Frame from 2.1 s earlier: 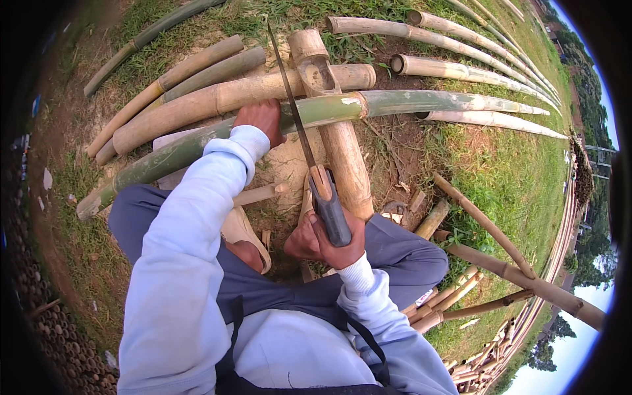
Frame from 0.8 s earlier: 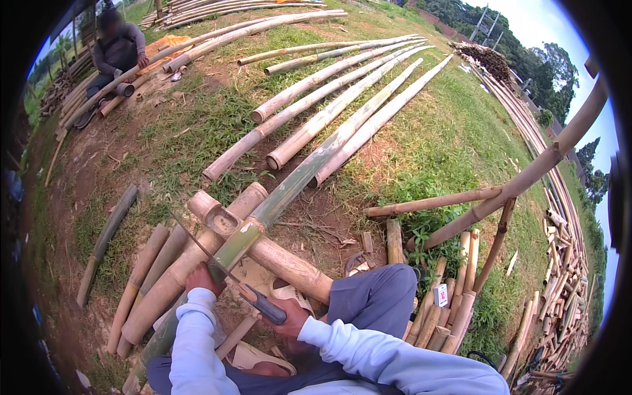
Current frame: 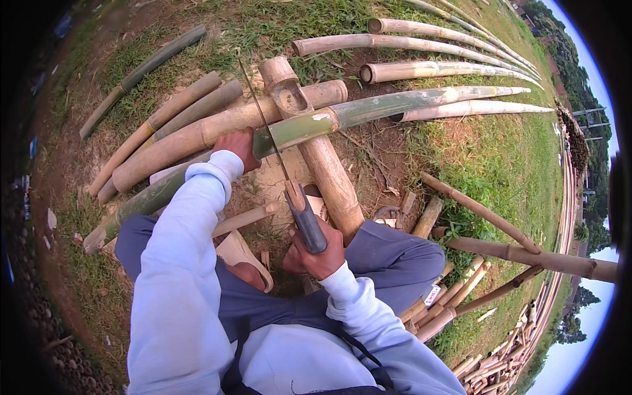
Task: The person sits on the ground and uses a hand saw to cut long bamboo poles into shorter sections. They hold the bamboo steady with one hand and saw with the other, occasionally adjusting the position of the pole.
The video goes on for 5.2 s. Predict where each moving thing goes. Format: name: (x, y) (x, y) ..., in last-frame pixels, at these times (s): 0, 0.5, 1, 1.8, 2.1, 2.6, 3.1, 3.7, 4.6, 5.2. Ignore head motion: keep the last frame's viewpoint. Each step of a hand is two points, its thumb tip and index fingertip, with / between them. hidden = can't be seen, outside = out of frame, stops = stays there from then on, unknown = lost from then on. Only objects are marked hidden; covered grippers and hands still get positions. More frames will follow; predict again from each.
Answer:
hand saw: (286, 178) (279, 145) (307, 211) (277, 143) (293, 182) (309, 214) (274, 143) (278, 143) (283, 155) (288, 164)
left hand: (254, 160)/(245, 137) (256, 155)/(247, 135) (259, 162)/(247, 143) (255, 156)/(246, 139) (258, 161)/(248, 140) (257, 158)/(246, 137) (259, 164)/(248, 149) (263, 168)/(252, 151) (263, 166)/(249, 152) (259, 159)/(248, 140)
right hand: (298, 238)/(302, 228) (292, 208)/(295, 199) (322, 269)/(322, 258) (284, 195)/(289, 184) (303, 248)/(308, 236) (321, 267)/(322, 259) (283, 195)/(288, 182) (287, 198)/(294, 188) (299, 209)/(301, 202) (300, 230)/(304, 218)

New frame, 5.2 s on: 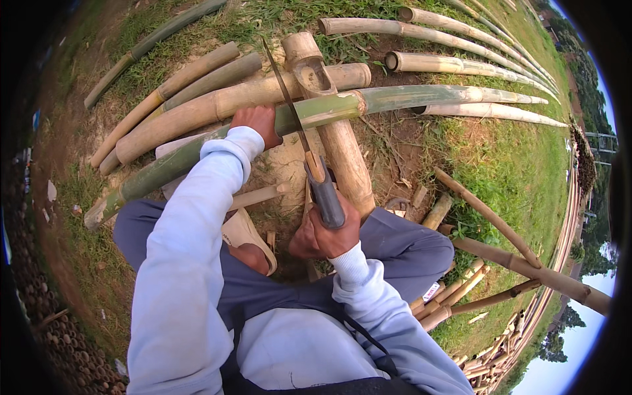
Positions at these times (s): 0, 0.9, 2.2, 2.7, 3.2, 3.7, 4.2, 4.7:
hand saw: (304, 144) (298, 137) (325, 213) (324, 215) (316, 193) (297, 147) stops
long green bamboo pole: (361, 102) (363, 106) (360, 97) (364, 98) (369, 98) (365, 96) (376, 97) (393, 98)
right hand: (312, 215)/(317, 203) (305, 198)/(311, 190) (336, 268)/(341, 262) (331, 266)/(332, 255) (325, 255)/(327, 241) (309, 210)/(314, 200) (309, 204)/(311, 193) (303, 211)/(309, 202)

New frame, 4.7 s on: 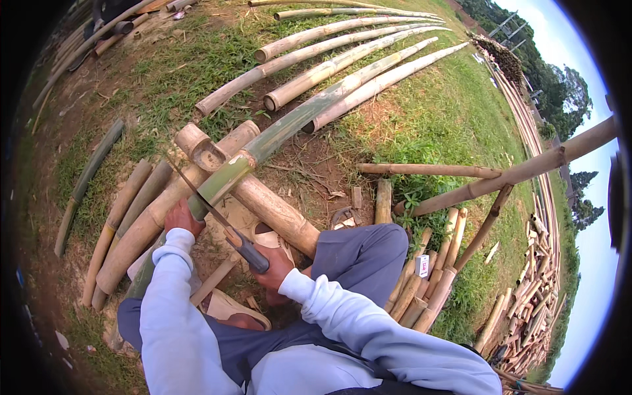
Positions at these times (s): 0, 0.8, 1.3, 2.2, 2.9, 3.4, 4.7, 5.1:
hand saw: (221, 220) (223, 217) (218, 222) (238, 241) (243, 209) (348, 125) (409, 206) (353, 203)
long green bamboo pole: (269, 141) (277, 134) (266, 144) (271, 150) (306, 119) stops
short green bamboo section: hidden hidden hidden hidden (131, 249) (112, 227) (113, 191) (113, 191)
left hand: (201, 220)/(186, 203) (199, 220)/(185, 203) (202, 222)/(186, 207) (204, 225)/(188, 210) (178, 204)/(161, 187) (179, 178)/(169, 158) (316, 231)/(312, 211) (277, 237)/(276, 224)
right hand: (255, 267)/(256, 258) (249, 264)/(246, 250) (253, 262)/(254, 255) (272, 278)/(270, 270) (294, 272)/(294, 264) (366, 227)/(373, 216) (384, 248)/(394, 241) (326, 238)/(335, 225)

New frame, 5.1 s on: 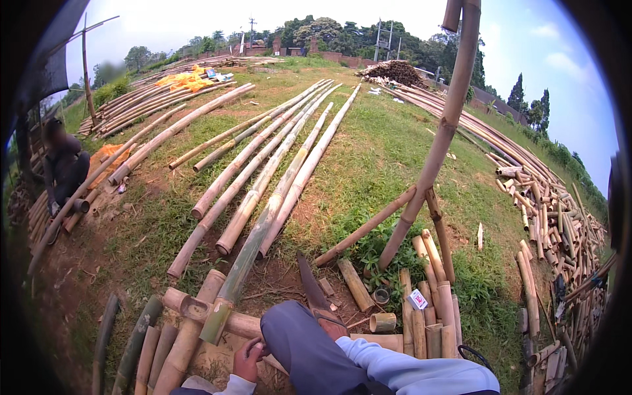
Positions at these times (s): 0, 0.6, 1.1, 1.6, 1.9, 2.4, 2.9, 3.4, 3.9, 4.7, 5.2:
hand saw: (316, 294) (303, 282) (293, 278) stops
left hand: (262, 345)/(260, 337) (301, 363)/(277, 332) (310, 382)/(307, 371) (225, 337)/(223, 321) (194, 326)/(190, 313) (182, 330)/(190, 316) (189, 331)/(192, 314) (196, 332)/(197, 312) (198, 334)/(196, 310) (184, 334)/(186, 310) (188, 337)/(193, 314)
right hand: (316, 331)/(318, 318) (308, 307)/(308, 300) (233, 306)/(229, 291) (227, 310)/(224, 296) (217, 336)/(213, 326) (212, 330)/(207, 319) (214, 332)/(206, 313) (218, 323)/(215, 307) (218, 332)/(216, 312) (219, 332)/(207, 321) (220, 334)/(209, 332)

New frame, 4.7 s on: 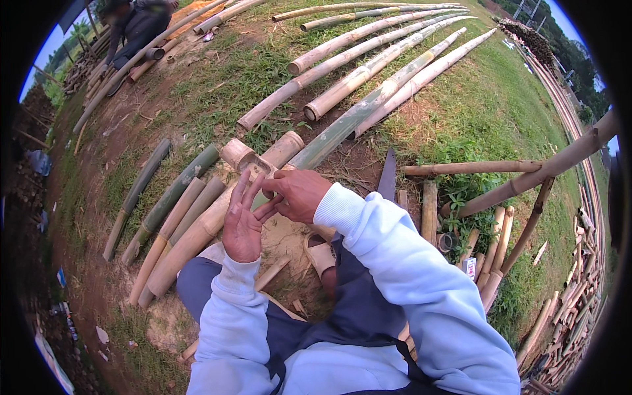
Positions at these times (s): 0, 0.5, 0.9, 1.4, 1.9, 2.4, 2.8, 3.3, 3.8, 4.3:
left hand: (232, 204)/(246, 172) (235, 208)/(252, 178) (241, 207)/(260, 183) (241, 204)/(263, 186) (242, 206)/(266, 189) (250, 204)/(266, 190) (252, 208)/(271, 187) stops
right hand: (277, 209)/(267, 192) (276, 213)/(263, 206) (281, 213)/(270, 206) (278, 214)/(269, 209) (278, 214)/(276, 209) (286, 213)/(275, 207) (284, 212)/(281, 208) (282, 211)/(284, 208) (279, 212)/(274, 204) (274, 216)/(282, 207)

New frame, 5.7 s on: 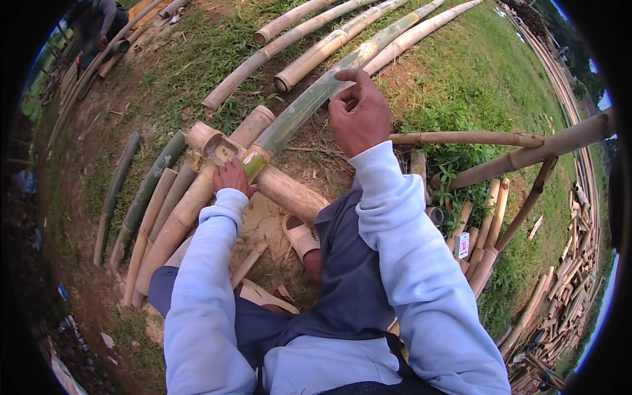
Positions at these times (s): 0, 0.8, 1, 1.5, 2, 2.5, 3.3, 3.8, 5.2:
long green bamboo pole: (314, 97) (281, 91) (258, 111) (237, 167) stops
thin tan bamboo stick: (243, 270) (243, 270) (243, 270) (243, 270) (243, 270) (199, 325) (191, 321) (156, 285) (154, 280)
left hand: (255, 187)/(236, 165) (184, 222)/(170, 198) (147, 288)/(131, 263) (152, 334)/(129, 317) (188, 319)/(181, 312) (227, 310)/(215, 304) (203, 316)/(189, 312) (159, 291)/(148, 282) (223, 226)/(197, 207)
right hand: (340, 101)/(340, 79) (310, 125)/(312, 100) (322, 115)/(322, 91) (340, 112)/(336, 87) (304, 145)/(291, 132) (247, 246)/(235, 239) (252, 250)/(241, 245) (203, 228)/(184, 220) (211, 215)/(196, 202)

